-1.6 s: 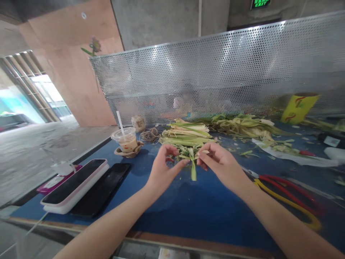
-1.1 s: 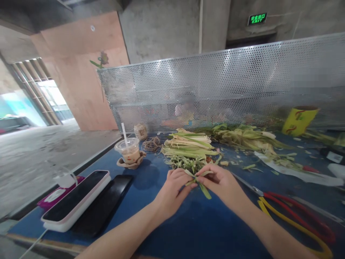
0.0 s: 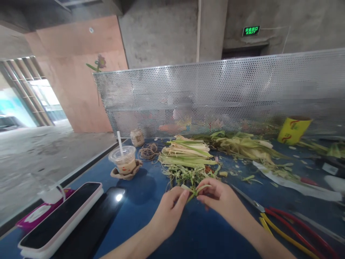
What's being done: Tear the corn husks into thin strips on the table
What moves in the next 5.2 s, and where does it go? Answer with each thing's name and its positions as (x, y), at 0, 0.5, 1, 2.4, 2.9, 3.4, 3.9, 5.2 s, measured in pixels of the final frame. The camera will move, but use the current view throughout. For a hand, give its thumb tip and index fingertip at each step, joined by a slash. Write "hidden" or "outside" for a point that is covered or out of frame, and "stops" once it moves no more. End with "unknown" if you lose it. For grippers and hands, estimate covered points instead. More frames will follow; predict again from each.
small knotted green husk piece: (194, 193) (194, 193) (195, 188) (199, 189) (201, 195) (196, 197) (199, 197) (203, 193)
left hand: (188, 189)/(191, 202) (186, 183)/(187, 191) (198, 198)/(186, 176) (202, 219)/(184, 182) (193, 196)/(191, 212) (192, 193)/(197, 217) (195, 198)/(197, 210) (197, 146)/(197, 142)
right hand: (197, 197)/(199, 193) (198, 197)/(198, 189) (199, 190)/(201, 191) (203, 190)/(202, 190) (200, 196)/(199, 186) (197, 204)/(196, 204) (203, 197)/(201, 202) (199, 193)/(202, 192)

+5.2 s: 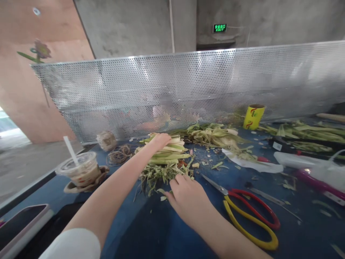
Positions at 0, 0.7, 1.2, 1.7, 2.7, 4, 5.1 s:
left hand: (171, 142)/(172, 138) (165, 133)/(165, 133) (173, 147)/(175, 146) (171, 159)/(173, 156) (164, 149)/(166, 150) (171, 137)/(169, 138) (173, 151)/(174, 146)
right hand: (167, 192)/(172, 190) (169, 192)/(173, 192) (168, 193)/(174, 195) (169, 191)/(175, 191) (169, 188)/(177, 187) stops

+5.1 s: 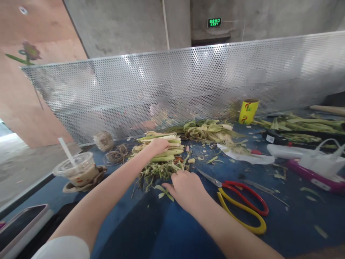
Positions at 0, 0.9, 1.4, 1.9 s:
left hand: (170, 148)/(170, 144) (157, 180)/(158, 172) (154, 184)/(153, 185) (157, 189)/(156, 191)
right hand: (164, 183)/(173, 182) (208, 143)/(208, 146) (220, 132)/(221, 129) (224, 131)/(225, 128)

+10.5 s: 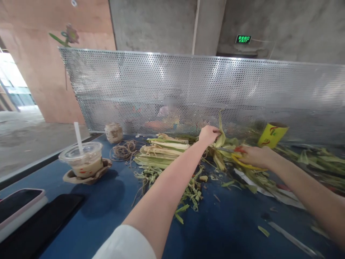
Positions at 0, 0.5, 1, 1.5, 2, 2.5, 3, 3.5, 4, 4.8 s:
red and yellow scissors: hidden hidden (250, 205) (235, 258) stops
wide pale green corn husk: (220, 135) (216, 127) (205, 170) (187, 208) (179, 204) (182, 206) (176, 236) (177, 226) (196, 202) (182, 195)
left hand: (219, 135)/(221, 134) (212, 124)/(210, 124) (199, 162)/(199, 160) (187, 199)/(192, 180) (175, 197)/(178, 174) (184, 203)/(184, 198) (187, 208)/(194, 189) (184, 200)/(182, 179) (183, 219)/(179, 211) (182, 199)/(170, 201)

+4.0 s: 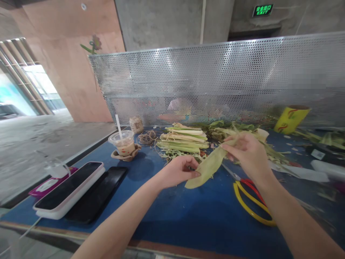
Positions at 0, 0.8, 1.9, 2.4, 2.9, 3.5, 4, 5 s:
wide pale green corn husk: (211, 165) (200, 161) (188, 160) (193, 163) (197, 166) (199, 161) (191, 145) (186, 143)
left hand: (202, 175)/(198, 171) (200, 163)/(191, 165) (186, 148)/(181, 154) (183, 146)/(183, 149) (184, 152)/(187, 154) (188, 152)/(187, 145) (185, 148)/(179, 151) (188, 149)/(185, 148)
right hand: (223, 143)/(233, 143) (205, 165)/(204, 162) (194, 147)/(191, 143) (189, 147)/(194, 154) (193, 151)/(194, 157) (192, 142)/(193, 149) (191, 143)/(196, 147) (196, 142)/(197, 149)

